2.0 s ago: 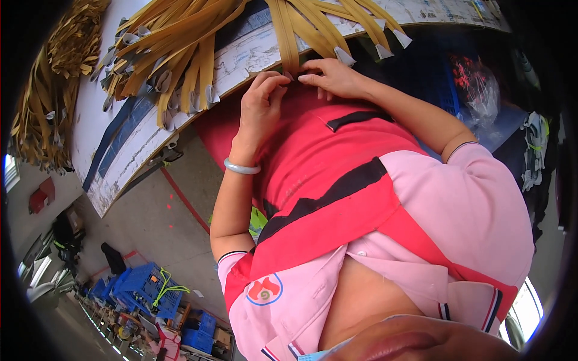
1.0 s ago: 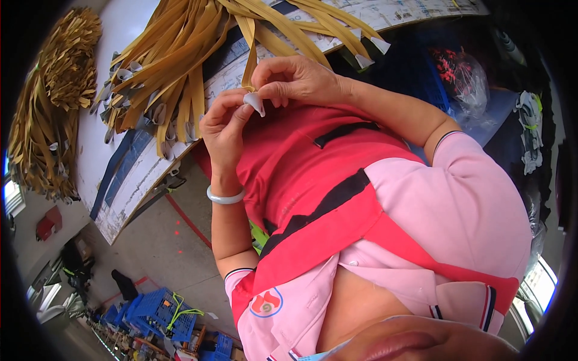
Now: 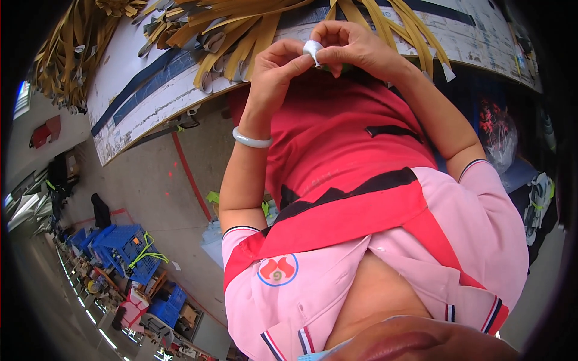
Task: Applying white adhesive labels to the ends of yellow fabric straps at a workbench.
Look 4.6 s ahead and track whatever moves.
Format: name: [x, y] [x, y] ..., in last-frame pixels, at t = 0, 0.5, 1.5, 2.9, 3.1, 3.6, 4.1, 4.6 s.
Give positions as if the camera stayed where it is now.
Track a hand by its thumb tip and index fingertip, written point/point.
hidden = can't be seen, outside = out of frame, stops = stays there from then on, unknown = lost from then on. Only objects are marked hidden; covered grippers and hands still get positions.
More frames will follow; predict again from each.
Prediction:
yellow strap with pale tip: [332, 11] [338, 11] [224, 49] hidden hidden hidden hidden hidden
yellow strap with pale tip: hidden hidden [370, 38] outside outside outside outside outside
left hand: [309, 57]/[311, 52] [311, 61]/[306, 62] [171, 79]/[168, 75] [335, 60]/[336, 55] [329, 59]/[332, 55] [307, 40]/[301, 42] [307, 48]/[306, 43] [307, 53]/[311, 45]
right hand: [316, 55]/[319, 54] [316, 52]/[324, 44] [387, 49]/[394, 55] [347, 48]/[340, 44] [340, 58]/[339, 52] [313, 37]/[329, 34] [321, 25]/[322, 31] [324, 29]/[323, 36]

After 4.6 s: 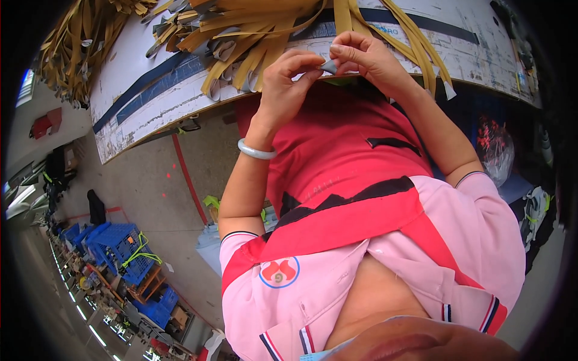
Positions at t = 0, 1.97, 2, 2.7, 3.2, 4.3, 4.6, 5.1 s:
yellow strap with pale tip: hidden [332, 38] [332, 37] [336, 35] [337, 32] [320, 41] [318, 40] [277, 41]
yellow strap with pale tip: hidden [420, 55] [420, 55] [420, 55] [420, 55] [420, 55] [420, 55] [416, 38]
left hand: [317, 69]/[321, 61] [317, 115]/[309, 96] [317, 113]/[309, 94] [319, 94]/[321, 90] [318, 89]/[319, 82] [314, 88]/[308, 86] [303, 78]/[292, 81] [260, 86]/[261, 81]
right hand: [335, 46]/[332, 53] [325, 88]/[319, 93] [325, 88]/[319, 93] [330, 92]/[327, 86] [329, 94]/[330, 90] [319, 73]/[321, 77] [329, 69]/[337, 80] [399, 54]/[404, 47]

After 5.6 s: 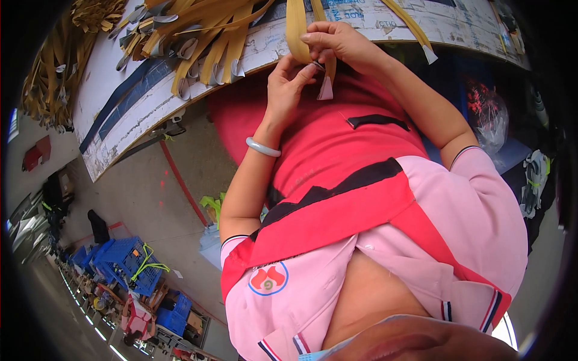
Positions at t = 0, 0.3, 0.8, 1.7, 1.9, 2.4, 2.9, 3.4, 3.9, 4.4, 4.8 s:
yellow strap with pale tip: [296, 23] [295, 40] [291, 34] [280, 7] [280, 8] [283, 15] [271, 49] [280, 25] [185, 65] stops
yellow strap with pale tip: [319, 13] [317, 22] [301, 10] [301, 10] [301, 10] [301, 10] [301, 10] [301, 10] [301, 10] [309, 42] [306, 42]
left hand: [314, 68]/[314, 58] [303, 76]/[306, 71] [297, 94]/[285, 76] [280, 68]/[271, 53] [277, 68]/[270, 56] [282, 73]/[280, 66] [272, 62]/[267, 65] [276, 64]/[273, 60] [171, 90]/[168, 87] [317, 101]/[327, 93] [312, 96]/[314, 88]
right hand: [303, 38]/[304, 45] [315, 49]/[316, 57] [298, 87]/[295, 81] [285, 58]/[287, 54] [286, 59]/[288, 55] [287, 68]/[291, 65] [276, 57]/[280, 50] [284, 41]/[287, 46] [337, 64]/[344, 61] [319, 74]/[321, 83] [315, 71]/[319, 82]

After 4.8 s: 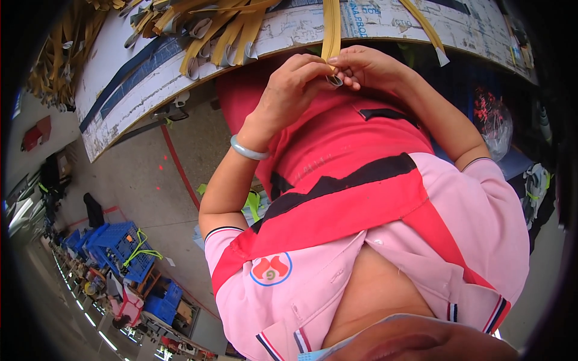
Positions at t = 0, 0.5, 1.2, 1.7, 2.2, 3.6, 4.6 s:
yellow strap with pale tip: [331, 25] [324, 10] outside [324, 0] outside hidden hidden
yellow strap with pale tip: [424, 23] [424, 23] [424, 23] [424, 23] [424, 23] [340, 16] outside
left hand: [326, 84]/[330, 76] [314, 75]/[315, 68] [307, 43]/[306, 39] [306, 50]/[305, 42] [265, 46]/[261, 47] [344, 66]/[344, 58] [324, 42]/[321, 36]
right hand: [330, 59]/[333, 71] [330, 66]/[318, 59] [316, 36]/[322, 31] [320, 43]/[311, 39] [323, 37]/[331, 45] [357, 54]/[349, 53] [329, 38]/[338, 32]

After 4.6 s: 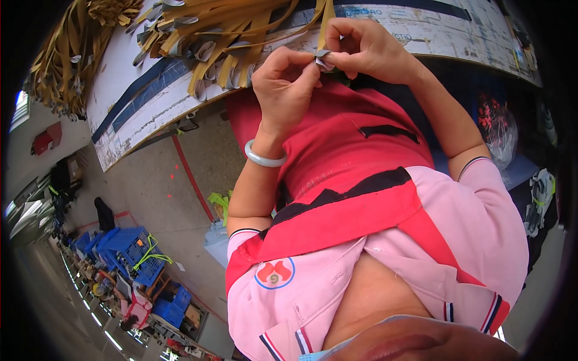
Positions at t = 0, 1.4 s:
left hand: [323, 66]/[320, 61] [230, 137]/[231, 137]
right hand: [327, 63]/[336, 56] [319, 89]/[326, 86]

